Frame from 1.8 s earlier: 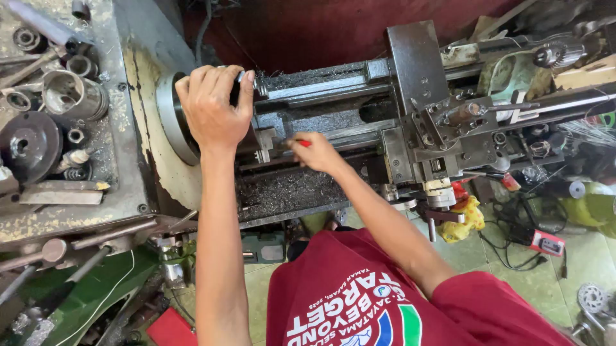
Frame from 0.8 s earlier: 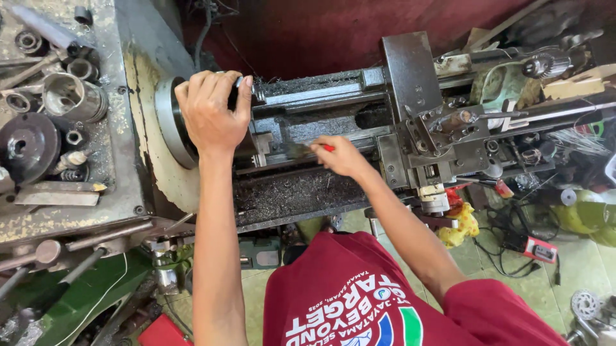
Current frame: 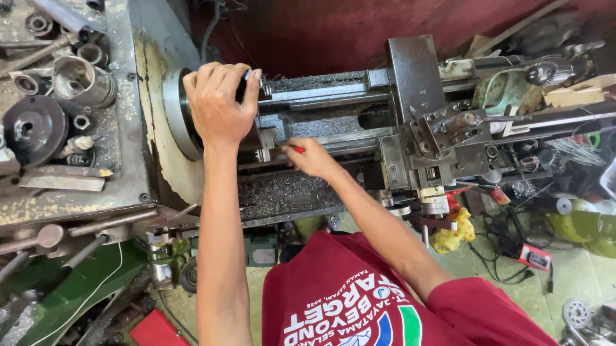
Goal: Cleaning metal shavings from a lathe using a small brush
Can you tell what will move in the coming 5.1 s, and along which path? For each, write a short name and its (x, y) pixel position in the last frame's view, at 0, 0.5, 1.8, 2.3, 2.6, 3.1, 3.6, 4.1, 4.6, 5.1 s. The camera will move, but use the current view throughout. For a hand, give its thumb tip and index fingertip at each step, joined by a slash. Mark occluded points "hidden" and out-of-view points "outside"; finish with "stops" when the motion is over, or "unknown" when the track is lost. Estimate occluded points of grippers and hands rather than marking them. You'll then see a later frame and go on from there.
small red-handled brush: (287, 148) (312, 146) (300, 146) (310, 142) (307, 146) (320, 145) (338, 142) (298, 102) (360, 107) (348, 107)
right hand: (285, 149)/(282, 155) (316, 148)/(312, 146) (300, 150)/(306, 152) (314, 142)/(316, 147) (310, 150)/(309, 147) (317, 153)/(316, 152) (337, 146)/(336, 143) (297, 101)/(296, 102) (355, 112)/(354, 109) (343, 114)/(341, 111)

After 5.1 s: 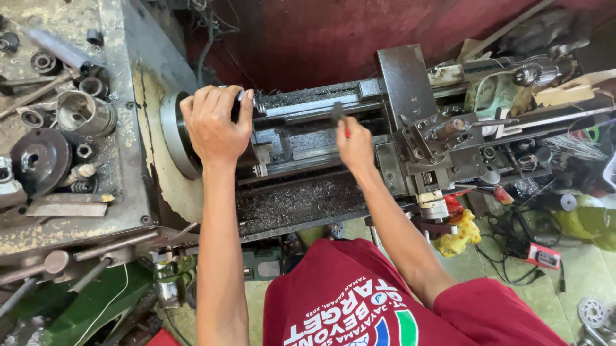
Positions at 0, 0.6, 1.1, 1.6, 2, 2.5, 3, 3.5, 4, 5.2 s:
small red-handled brush: (342, 119) (311, 133) (312, 133) (345, 126) (297, 136) (306, 138) (373, 125) (352, 126) (299, 139) (368, 125)
right hand: (337, 127)/(335, 124) (311, 141)/(308, 136) (305, 141)/(305, 134) (342, 131)/(343, 127) (298, 143)/(295, 138) (301, 146)/(302, 144) (368, 130)/(370, 127) (348, 132)/(349, 128) (297, 145)/(297, 138) (366, 125)/(362, 122)

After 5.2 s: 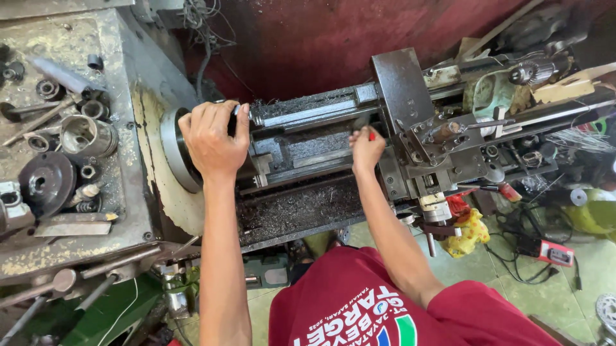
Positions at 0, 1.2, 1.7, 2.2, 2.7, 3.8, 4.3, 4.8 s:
small red-handled brush: (366, 129) (350, 133) (373, 122) (351, 128) (343, 132) (376, 128) (355, 133) (360, 134)
right hand: (364, 129)/(360, 125) (346, 139)/(344, 135) (369, 129)/(374, 120) (343, 137)/(345, 128) (332, 141)/(334, 131) (372, 134)/(376, 125) (350, 141)/(355, 131) (357, 138)/(362, 132)

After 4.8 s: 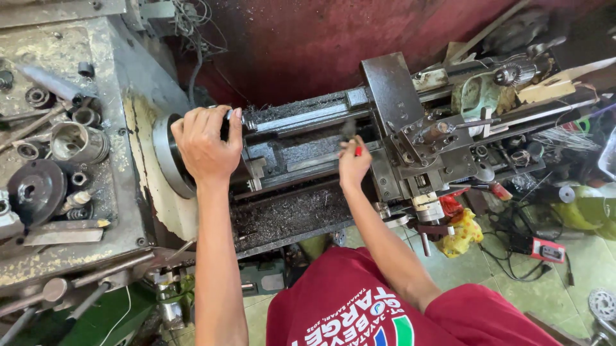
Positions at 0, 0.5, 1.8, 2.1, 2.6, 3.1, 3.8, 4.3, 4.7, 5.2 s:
small red-handled brush: (353, 137) (366, 135) (347, 137) (327, 140) (317, 145) (295, 150) (327, 135) (314, 132) (282, 144) (315, 137)
right hand: (351, 141)/(355, 135) (364, 138)/(368, 132) (345, 139)/(350, 133) (321, 149)/(321, 139) (312, 155)/(311, 144) (293, 158)/(289, 148) (322, 146)/(323, 135) (306, 141)/(307, 130) (279, 153)/(277, 145) (306, 148)/(307, 136)

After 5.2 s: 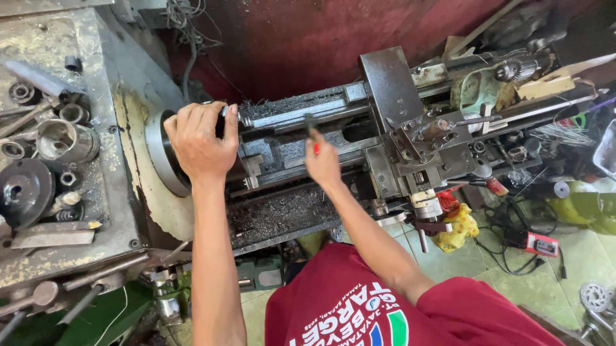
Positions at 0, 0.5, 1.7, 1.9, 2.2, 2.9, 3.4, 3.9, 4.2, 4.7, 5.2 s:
small red-handled brush: (312, 134) (357, 123) (334, 119) (286, 140) (337, 120) (337, 118) (328, 116) (288, 129) (330, 122) (342, 118) (304, 121)
right hand: (303, 145)/(304, 132) (347, 132)/(354, 124) (326, 127)/(329, 119) (283, 152)/(282, 143) (329, 130)/(332, 120) (333, 126)/(333, 119) (323, 126)/(323, 117) (288, 140)/(286, 129) (325, 133)/(326, 123) (338, 127)/(338, 119) (301, 129)/(300, 120)

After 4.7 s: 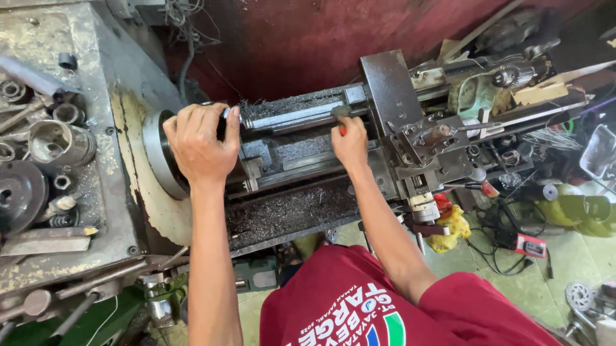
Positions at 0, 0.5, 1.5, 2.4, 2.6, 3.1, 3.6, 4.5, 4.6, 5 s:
small red-handled brush: (342, 120) (304, 122) (336, 117) (341, 111) (335, 119) (339, 116) (314, 124) (285, 135) (272, 139) (283, 133)
right hand: (337, 129)/(338, 121) (300, 131)/(299, 122) (333, 126)/(335, 116) (337, 118)/(340, 111) (334, 127)/(335, 119) (335, 125)/(337, 119) (315, 132)/(313, 124) (282, 148)/(282, 138) (272, 148)/(269, 139) (280, 145)/(279, 136)

